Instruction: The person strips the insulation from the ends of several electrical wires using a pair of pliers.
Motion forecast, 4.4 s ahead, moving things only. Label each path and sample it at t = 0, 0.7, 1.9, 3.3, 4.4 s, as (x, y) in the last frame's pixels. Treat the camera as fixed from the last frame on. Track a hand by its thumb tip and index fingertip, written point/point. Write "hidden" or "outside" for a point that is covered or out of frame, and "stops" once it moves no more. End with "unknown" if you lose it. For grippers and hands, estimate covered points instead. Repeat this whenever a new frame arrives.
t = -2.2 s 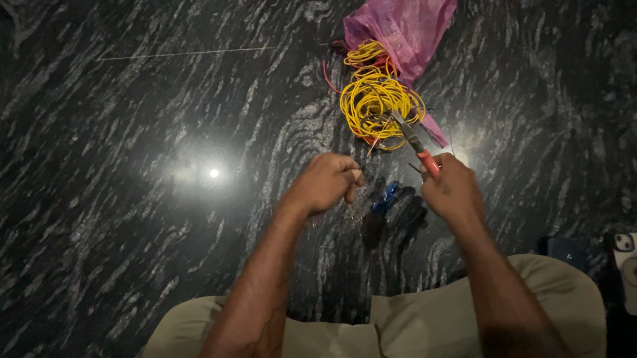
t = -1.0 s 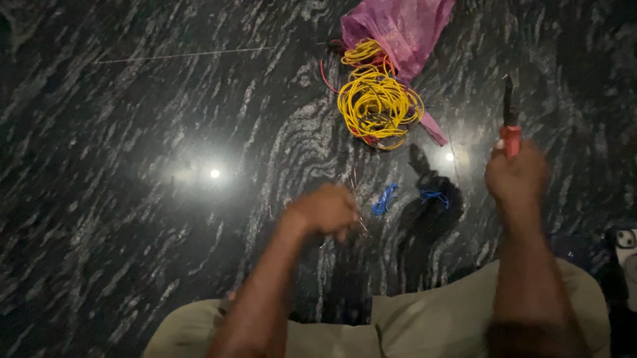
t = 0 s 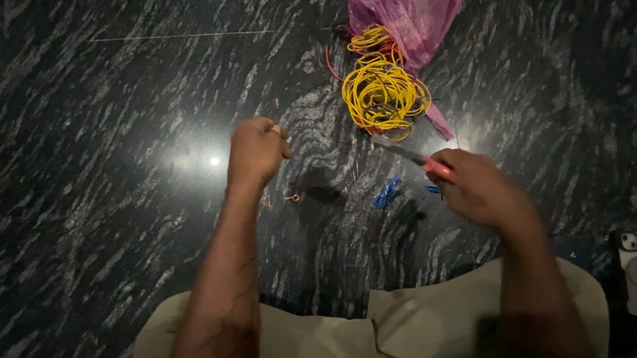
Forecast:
red-handled pliers: (426, 163) (396, 176) (407, 164) (409, 148) (417, 141)
bunch of thin copper wire strands: (278, 124) (289, 126) (305, 140) (337, 152) (339, 154)
left hand: (276, 129)/(285, 136) (288, 130)/(296, 138) (301, 140)/(307, 150) (334, 154)/(336, 161) (332, 155)/(337, 161)
right hand: (436, 174)/(435, 172) (415, 187)/(412, 178) (422, 182)/(410, 161) (409, 170)/(404, 144) (419, 159)/(418, 142)

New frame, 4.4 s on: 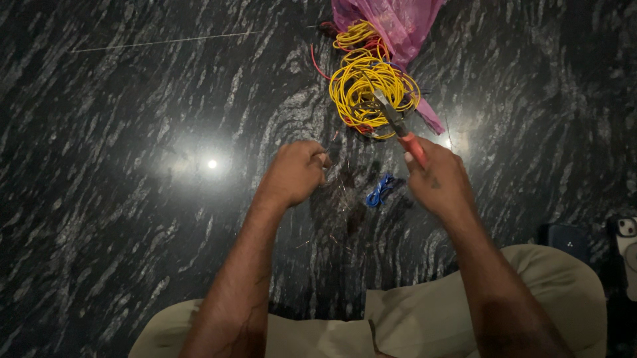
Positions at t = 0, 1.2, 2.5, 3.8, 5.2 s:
red-handled pliers: (406, 138) (397, 143) (376, 207) (385, 203) (385, 211)
bunch of thin copper wire strands: (326, 155) (325, 152) (283, 134) (292, 138) (316, 170)
left hand: (319, 157)/(325, 162) (319, 159)/(324, 160) (280, 134)/(289, 143) (293, 139)/(298, 147) (329, 193)/(323, 182)
right hand: (408, 157)/(407, 138) (407, 163)/(405, 146) (403, 210)/(396, 207) (409, 217)/(387, 199) (420, 217)/(389, 205)

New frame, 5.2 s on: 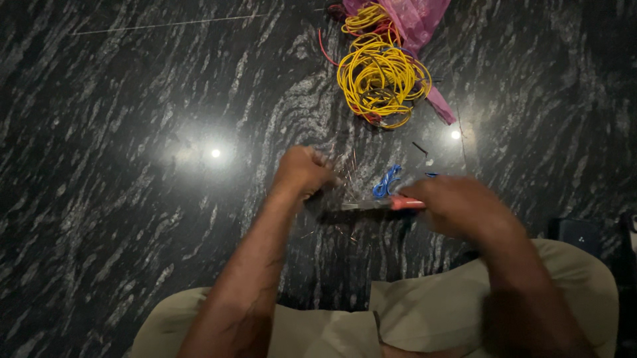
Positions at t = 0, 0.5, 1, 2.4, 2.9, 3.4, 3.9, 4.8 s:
red-handled pliers: (393, 203) (416, 193) (411, 158) (397, 158) (449, 127) (432, 177) (395, 181) (387, 184)
bunch of thin copper wire strands: (323, 161) (330, 172) (334, 143) (334, 142) (318, 148) (292, 133) (297, 134) (302, 135)
left hand: (336, 184)/(330, 173) (332, 182)/(319, 174) (334, 145)/(328, 154) (335, 146)/(329, 153) (321, 149)/(317, 155) (291, 137)/(287, 147) (298, 136)/(295, 147) (301, 137)/(298, 148)
right hand: (430, 210)/(398, 198) (448, 209)/(419, 187) (416, 176)/(407, 172) (407, 180)/(407, 168) (447, 143)/(455, 146) (447, 191)/(435, 185) (418, 193)/(414, 186) (399, 200)/(398, 194)

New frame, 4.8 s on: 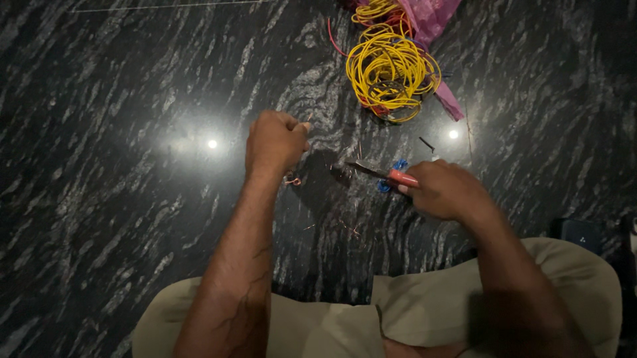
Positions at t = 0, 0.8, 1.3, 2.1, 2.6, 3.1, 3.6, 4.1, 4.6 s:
red-handled pliers: (391, 176) (399, 169) (386, 156) (387, 156) (397, 147) (394, 150) (385, 154) stops
bunch of thin copper wire strands: (307, 123) (313, 128) (337, 132) (341, 134) (346, 137) (342, 144) (338, 135) (339, 134) (333, 126)
left hand: (306, 126)/(302, 137) (309, 130)/(305, 143) (338, 135)/(330, 139) (341, 134)/(334, 139) (344, 136)/(339, 142) (343, 146)/(334, 151) (339, 134)/(336, 142) (342, 135)/(339, 145) (335, 126)/(336, 133)
right hand: (403, 193)/(402, 186) (413, 192)/(407, 171) (391, 178)/(382, 158) (394, 172)/(402, 168) (399, 167)/(408, 160) (401, 167)/(406, 159) (401, 176)/(390, 157) (396, 171)/(392, 159) (385, 169)/(383, 160)

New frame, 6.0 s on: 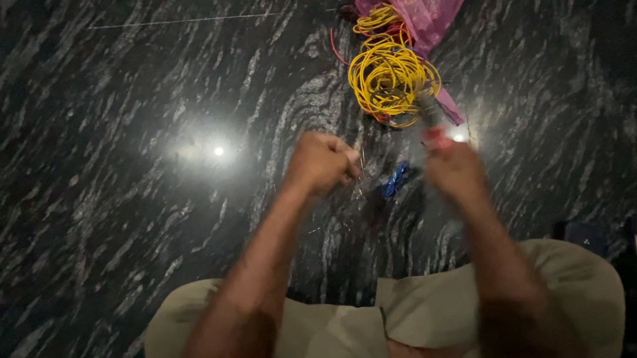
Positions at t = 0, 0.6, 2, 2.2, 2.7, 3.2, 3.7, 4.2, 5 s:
red-handled pliers: (435, 133) (478, 123) (398, 186) (398, 186) (392, 176) (397, 173) (387, 163) (391, 157) (401, 154)
bunch of thin copper wire strands: (355, 150) (302, 127) (310, 123) (311, 123) (314, 123) (316, 127) (334, 138) (342, 141) (343, 144)
left hand: (354, 151)/(353, 157) (305, 131)/(305, 140) (312, 124)/(313, 132) (312, 124)/(313, 132) (315, 126)/(314, 134) (316, 128)/(315, 136) (333, 140)/(333, 141) (342, 143)/(338, 147) (345, 147)/(341, 152)
right hand: (430, 157)/(434, 160) (486, 142)/(479, 131) (410, 203)/(417, 217) (402, 203)/(410, 199) (405, 195)/(403, 186) (408, 198)/(411, 190) (395, 184)/(387, 162) (395, 175)/(390, 153) (404, 172)/(414, 171)

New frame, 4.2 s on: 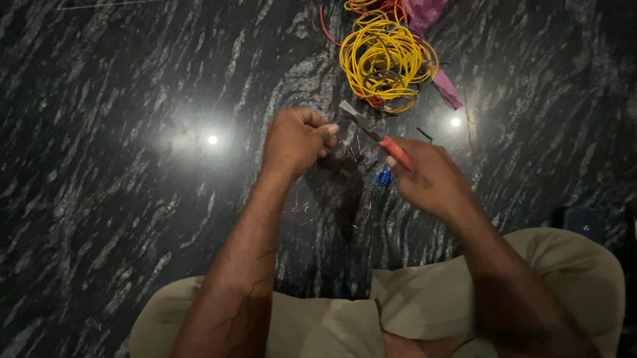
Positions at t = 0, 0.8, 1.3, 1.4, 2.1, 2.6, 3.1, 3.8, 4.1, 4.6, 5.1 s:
red-handled pliers: (384, 142) (394, 139) (450, 105) (462, 101) (412, 161) (387, 164) (394, 156) (390, 142) (386, 144) (411, 128) (446, 149)
bunch of thin copper wire strands: (333, 126) (334, 129) (316, 135) (310, 135) (281, 118) (291, 118) (296, 120) (327, 128) (331, 133) (329, 137) (300, 125)
left hand: (334, 128)/(330, 133) (336, 133)/(332, 138) (318, 139)/(313, 144) (314, 141)/(308, 148) (284, 121)/(281, 128) (294, 121)/(291, 129) (299, 123)/(296, 130) (326, 130)/(322, 133) (331, 134)/(324, 136) (329, 140)/(324, 141) (303, 126)/(297, 134)
right hand: (388, 161)/(383, 138) (397, 158)/(408, 156) (444, 123)/(441, 114) (457, 117)/(454, 115) (430, 173)/(430, 167) (406, 178)/(398, 168) (417, 174)/(401, 150) (396, 168)/(390, 144) (389, 165)/(382, 151) (406, 148)/(407, 139) (443, 164)/(447, 159)

